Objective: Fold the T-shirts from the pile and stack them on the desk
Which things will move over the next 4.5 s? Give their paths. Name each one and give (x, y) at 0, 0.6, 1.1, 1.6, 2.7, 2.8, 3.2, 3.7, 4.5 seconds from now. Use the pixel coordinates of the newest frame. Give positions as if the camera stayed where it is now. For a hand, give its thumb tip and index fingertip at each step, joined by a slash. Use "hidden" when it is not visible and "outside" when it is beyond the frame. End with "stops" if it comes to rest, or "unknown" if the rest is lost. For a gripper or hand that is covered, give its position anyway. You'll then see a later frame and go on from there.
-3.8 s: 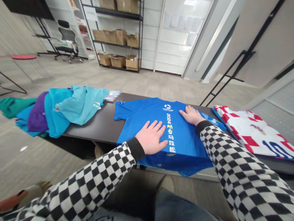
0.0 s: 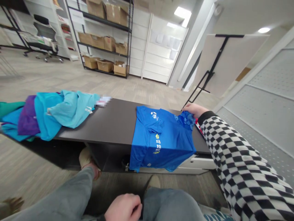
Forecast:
royal blue marathon T-shirt: (161, 140) (156, 139) (155, 138) stops
left hand: (138, 206)/(135, 215) (138, 214)/(137, 220) (164, 193)/(167, 196) unknown
right hand: (182, 110)/(183, 111) (156, 108)/(155, 109) (158, 118)/(158, 114) stops

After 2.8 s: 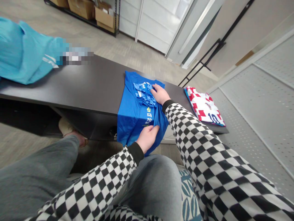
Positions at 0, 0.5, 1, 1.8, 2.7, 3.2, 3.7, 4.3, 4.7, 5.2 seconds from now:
left hand: (160, 127)/(158, 133) (153, 135)/(151, 137) (133, 155)/(133, 154) (130, 98)/(130, 90) (130, 94)/(129, 86) stops
right hand: (151, 89)/(152, 85) (151, 90)/(151, 85) (150, 89)/(150, 86) (151, 89)/(152, 84) (159, 102)/(158, 96) (170, 125)/(168, 125) (166, 123)/(165, 125) (167, 123)/(168, 123) (167, 123)/(166, 124) (166, 124)/(166, 126)

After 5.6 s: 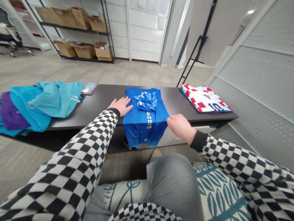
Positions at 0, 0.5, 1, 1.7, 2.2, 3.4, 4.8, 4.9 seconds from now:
right hand: (170, 122)/(169, 124) (168, 122)/(169, 124) (164, 122)/(165, 124) (173, 120)/(175, 122) (169, 113)/(168, 112) (141, 111)/(143, 113) (159, 94)/(156, 95) unknown

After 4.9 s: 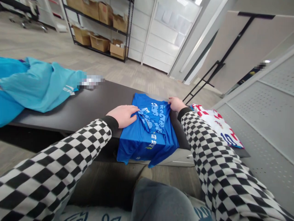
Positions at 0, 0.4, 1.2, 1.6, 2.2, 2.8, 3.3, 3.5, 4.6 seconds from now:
left hand: (137, 116)/(139, 110) (137, 116)/(138, 110) (156, 157)/(159, 152) (171, 155)/(168, 154) (176, 148)/(171, 151) (169, 172)/(166, 173) (157, 133)/(159, 125) (156, 130)/(158, 128) (148, 111)/(149, 105)

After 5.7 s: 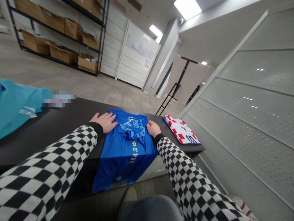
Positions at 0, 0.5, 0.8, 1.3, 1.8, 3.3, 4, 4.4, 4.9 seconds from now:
royal blue marathon T-shirt: (126, 147) (127, 146) (127, 146) (127, 146) (127, 146) (132, 172) (135, 193) (140, 190) (142, 169)
left hand: (117, 121)/(116, 116) (116, 122)/(116, 116) (117, 120)/(117, 114) (114, 115)/(115, 110) (95, 138)/(98, 132) (104, 219)/(105, 206) outside outside outside
right hand: (147, 124)/(146, 121) (145, 128)/(143, 123) (142, 125)/(141, 120) (141, 121)/(141, 117) (166, 135)/(163, 132) (162, 189)/(151, 185) outside outside (189, 199)/(179, 195)

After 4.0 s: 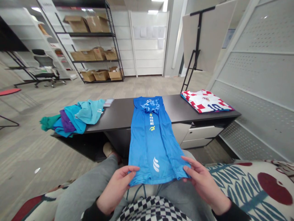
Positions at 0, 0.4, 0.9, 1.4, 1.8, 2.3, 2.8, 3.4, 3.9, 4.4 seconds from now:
royal blue marathon T-shirt: (153, 140) (154, 138) (152, 126) (151, 115) (151, 114) (149, 114) (149, 111) (149, 114) (151, 133) (151, 122)
left hand: (138, 171)/(139, 169) (128, 169)/(139, 159) (130, 143)/(132, 144) (138, 96)/(139, 96) (139, 99)/(138, 98) (138, 96)/(137, 93) (135, 102)/(136, 98) (133, 128)/(138, 126) (121, 110)/(121, 116) (134, 106)/(132, 110)
right hand: (184, 167)/(180, 158) (186, 169)/(180, 158) (184, 139)/(180, 139) (160, 95)/(159, 95) (160, 98)/(160, 97) (159, 95)/(161, 94) (164, 96)/(163, 93) (166, 125)/(162, 124) (178, 107)/(177, 110) (161, 105)/(163, 108)

